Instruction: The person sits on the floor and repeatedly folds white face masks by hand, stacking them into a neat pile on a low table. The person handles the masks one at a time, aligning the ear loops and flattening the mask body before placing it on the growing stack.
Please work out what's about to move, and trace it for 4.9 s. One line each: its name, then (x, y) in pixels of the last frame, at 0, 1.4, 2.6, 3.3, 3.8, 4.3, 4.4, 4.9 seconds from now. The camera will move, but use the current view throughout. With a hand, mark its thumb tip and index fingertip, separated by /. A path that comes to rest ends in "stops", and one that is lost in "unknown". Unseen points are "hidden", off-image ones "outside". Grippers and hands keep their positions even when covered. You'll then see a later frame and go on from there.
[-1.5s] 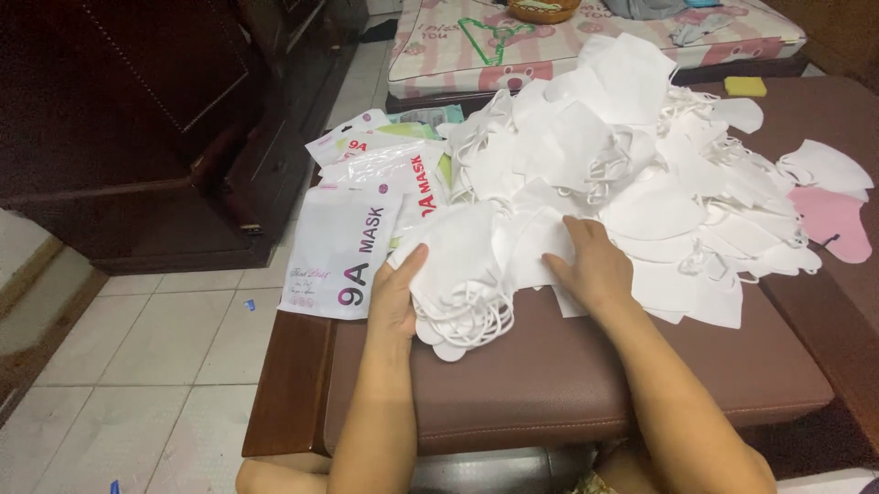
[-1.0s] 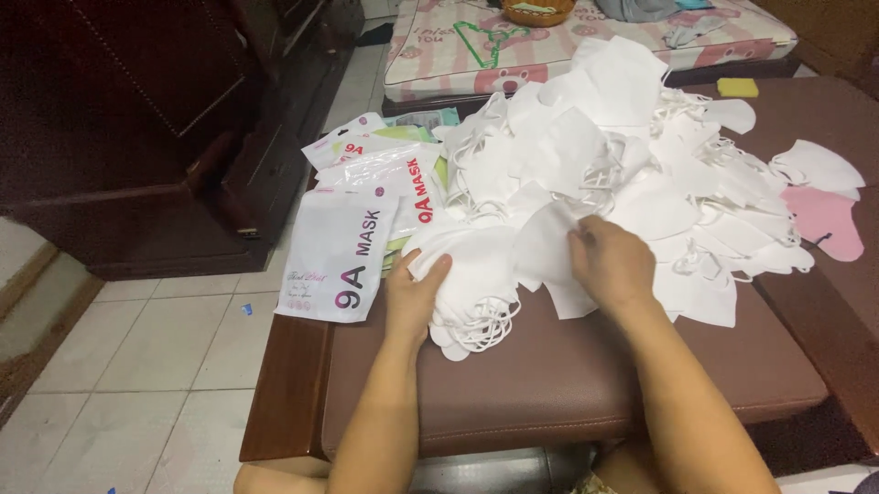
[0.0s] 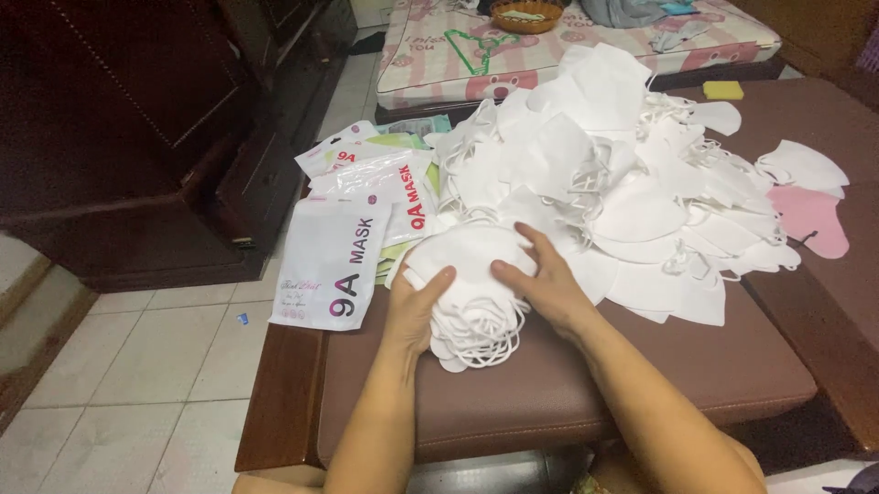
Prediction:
stack of white face masks: (470, 285) (400, 273) (447, 281) (452, 277) (381, 260) (386, 254) (385, 253) (450, 275)
white face mask: hidden hidden hidden hidden (451, 301) (480, 258) (504, 237) (466, 274)
left hand: (463, 269)/(436, 237) (383, 255)/(356, 222) (449, 265)/(376, 220) (420, 246)/(434, 250) (344, 245)/(361, 229) (358, 247)/(363, 248) (368, 245)/(368, 242) (418, 245)/(431, 249)
right hand: (491, 262)/(521, 226) (459, 276)/(472, 242) (468, 248)/(474, 246) (476, 241)/(484, 237) (456, 268)/(471, 237) (513, 230)/(516, 225) (541, 218)/(542, 211) (490, 243)/(492, 242)

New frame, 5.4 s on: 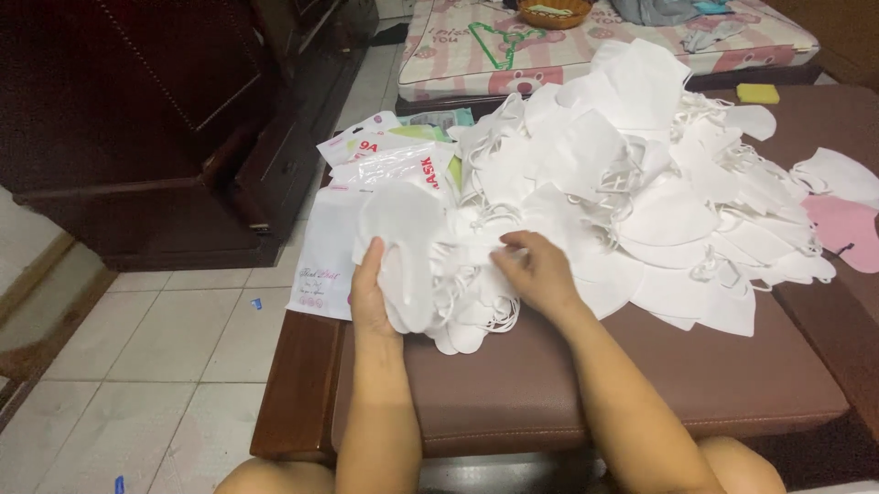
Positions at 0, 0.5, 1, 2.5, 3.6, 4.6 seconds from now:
stack of white face masks: (408, 257) (413, 256) (459, 272) (431, 263) (466, 273) (464, 270)
white face mask: (481, 268) (481, 264) (482, 243) (430, 240) hidden hidden
white face mask: hidden hidden hidden (502, 269) (474, 266) (471, 268)
left hand: (383, 225)/(386, 215) (388, 235)/(387, 222) (426, 236)/(422, 235) (410, 238)/(401, 230) (427, 234)/(436, 232) (439, 236)/(445, 225)
right hand: (495, 254)/(504, 238) (494, 258)/(501, 250) (514, 241)/(519, 235) (512, 245)/(524, 237) (515, 241)/(531, 211) (502, 250)/(508, 235)

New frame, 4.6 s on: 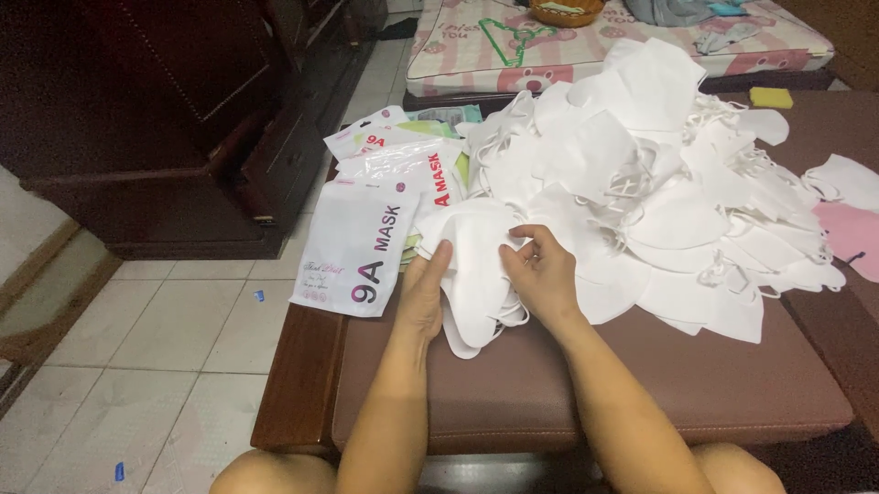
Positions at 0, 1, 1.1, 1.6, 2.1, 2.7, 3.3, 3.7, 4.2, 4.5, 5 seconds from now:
stack of white face masks: (471, 269) (444, 254) (449, 254) (446, 253) (464, 264) (414, 248) (420, 247) (462, 270) (436, 255) (424, 253) (419, 249)
white face mask: hidden hidden hidden (522, 220) (480, 245) (416, 227) hidden hidden hidden hidden hidden
white face mask: hidden hidden hidden hidden hidden (494, 260) (527, 199) (474, 252) (438, 235) hidden hidden
white face mask: hidden hidden hidden hidden hidden hidden hidden hidden (507, 260) (504, 258) (524, 224)
left hand: (447, 234)/(453, 223) (428, 237)/(430, 229) (422, 233)/(426, 228) (420, 230)/(417, 224) (433, 223)/(445, 221) (405, 230)/(412, 225) (419, 234)/(400, 234) (420, 231)/(435, 226) (414, 245)/(366, 211) (402, 247)/(404, 228) (396, 239)/(400, 227)
right hand: (510, 250)/(516, 235) (508, 254)/(525, 227) (500, 264)/(520, 231) (543, 225)/(548, 228) (500, 247)/(506, 246) (494, 271)/(517, 231) (560, 215)/(558, 192) (492, 255)/(508, 225) (504, 248)/(528, 224) (508, 266)/(524, 232) (559, 217)/(559, 219)

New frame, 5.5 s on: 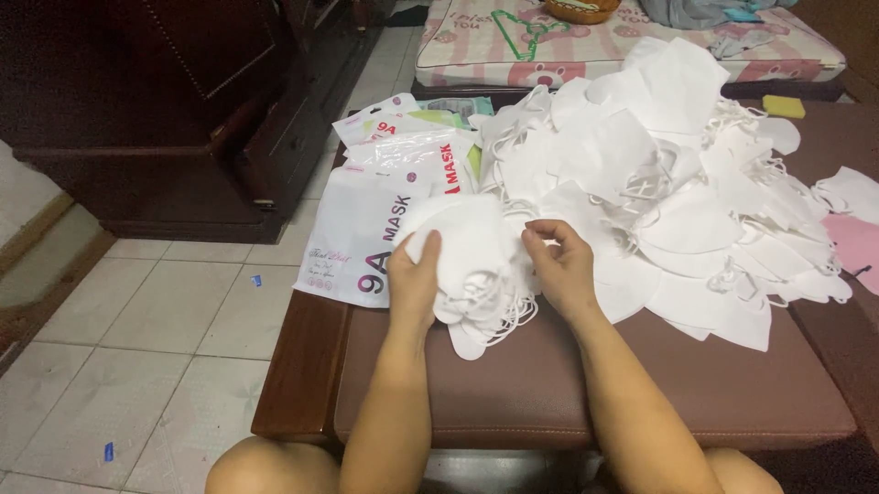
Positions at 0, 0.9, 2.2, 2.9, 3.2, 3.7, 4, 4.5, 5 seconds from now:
stack of white face masks: (459, 257) (441, 249) (422, 241) (472, 266) (453, 250) (439, 246) (444, 251) (472, 266) (428, 242)
white face mask: hidden hidden (500, 264) (482, 262) (457, 241) hidden hidden hidden hidden
white face mask: hidden hidden hidden hidden (516, 255) (532, 232) (514, 245) (479, 262) (421, 242)
left hand: (440, 229)/(442, 227) (423, 237)/(395, 199) (385, 224)/(386, 222) (458, 239)/(447, 226) (426, 235)/(412, 212) (415, 237)/(413, 225) (435, 244)/(435, 231) (454, 237)/(449, 233) (392, 221)/(394, 221)
right hand: (528, 233)/(530, 228) (596, 207)/(595, 205) (520, 248)/(529, 242) (507, 245)/(510, 238) (512, 258)/(531, 226) (565, 221)/(571, 221) (557, 222)/(557, 217) (532, 231)/(522, 233) (509, 262)/(527, 232)

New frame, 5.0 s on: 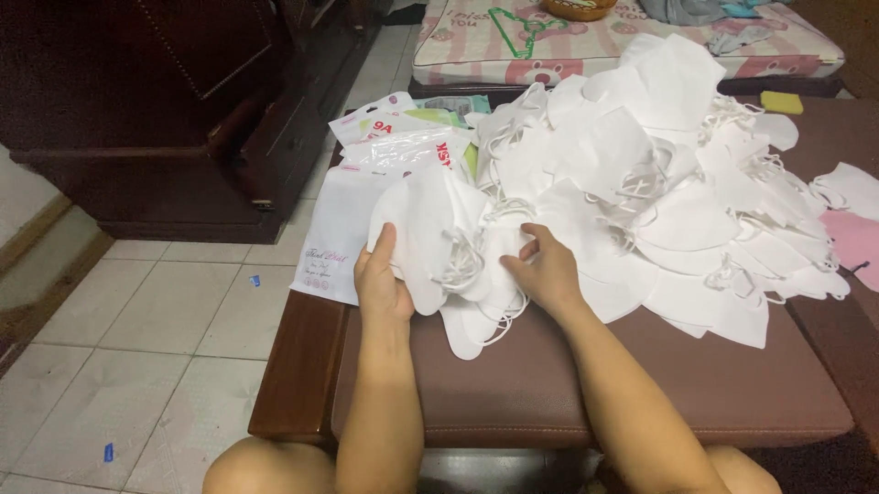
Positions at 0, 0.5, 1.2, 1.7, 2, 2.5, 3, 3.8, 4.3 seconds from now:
stack of white face masks: (426, 240) (424, 242) (434, 248) (450, 249) (451, 252) (462, 262) (453, 255) stops
white face mask: (504, 258) (520, 246) (555, 203) (549, 197) (542, 199) (484, 238) (456, 234) hidden hidden
white face mask: hidden hidden hidden hidden hidden hidden (538, 250) (532, 256) (511, 250)
left hand: (390, 219)/(392, 219) (398, 218)/(395, 217) (411, 222)/(408, 220) (419, 223)/(421, 218) (429, 225)/(425, 221) (430, 222)/(437, 220) (433, 224)/(429, 221) (436, 223)/(428, 220) (442, 229)/(433, 226)
right hand: (507, 259)/(526, 230) (549, 232)/(554, 221) (606, 210)/(604, 202) (592, 213)/(591, 209) (587, 211)/(586, 208) (533, 228)/(530, 227) (548, 241)/(582, 215) (554, 250)/(561, 244) (556, 218)/(561, 213)

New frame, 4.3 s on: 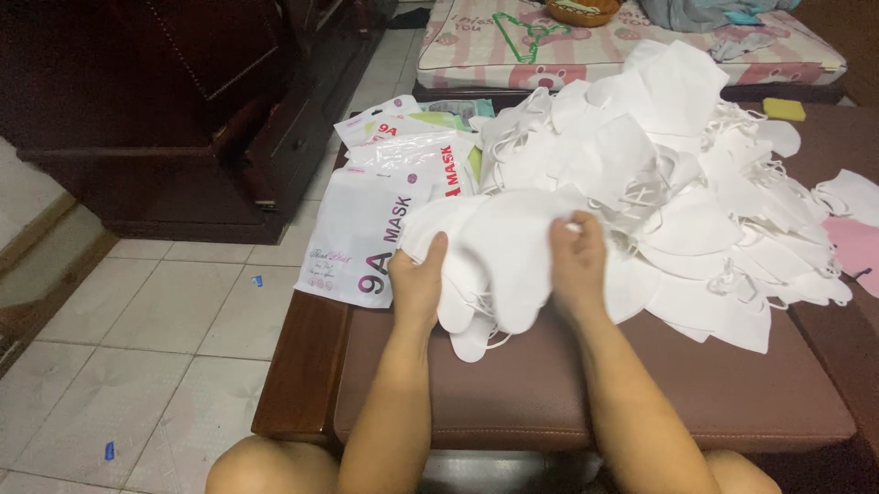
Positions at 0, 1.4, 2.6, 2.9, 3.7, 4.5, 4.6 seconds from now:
stack of white face masks: (453, 258) (424, 244) (421, 244) (420, 245) (471, 268) (425, 245) (425, 245)
white face mask: (515, 254) (417, 241) hidden hidden hidden hidden hidden
white face mask: hidden (507, 259) (421, 225) hidden hidden hidden hidden
white face mask: hidden (477, 308) (477, 308) (493, 294) (484, 261) (429, 234) hidden
left hand: (448, 232)/(438, 229) (398, 218)/(398, 215) (395, 217)/(394, 215) (399, 222)/(393, 219) (460, 236)/(444, 231) (400, 227)/(396, 228) (400, 227)/(396, 228)
right hand: (561, 222)/(565, 218) (519, 250)/(530, 244) (489, 294)/(502, 253) (503, 274)/(521, 238) (526, 238)/(529, 238) (501, 279)/(509, 264) (495, 282)/(505, 267)

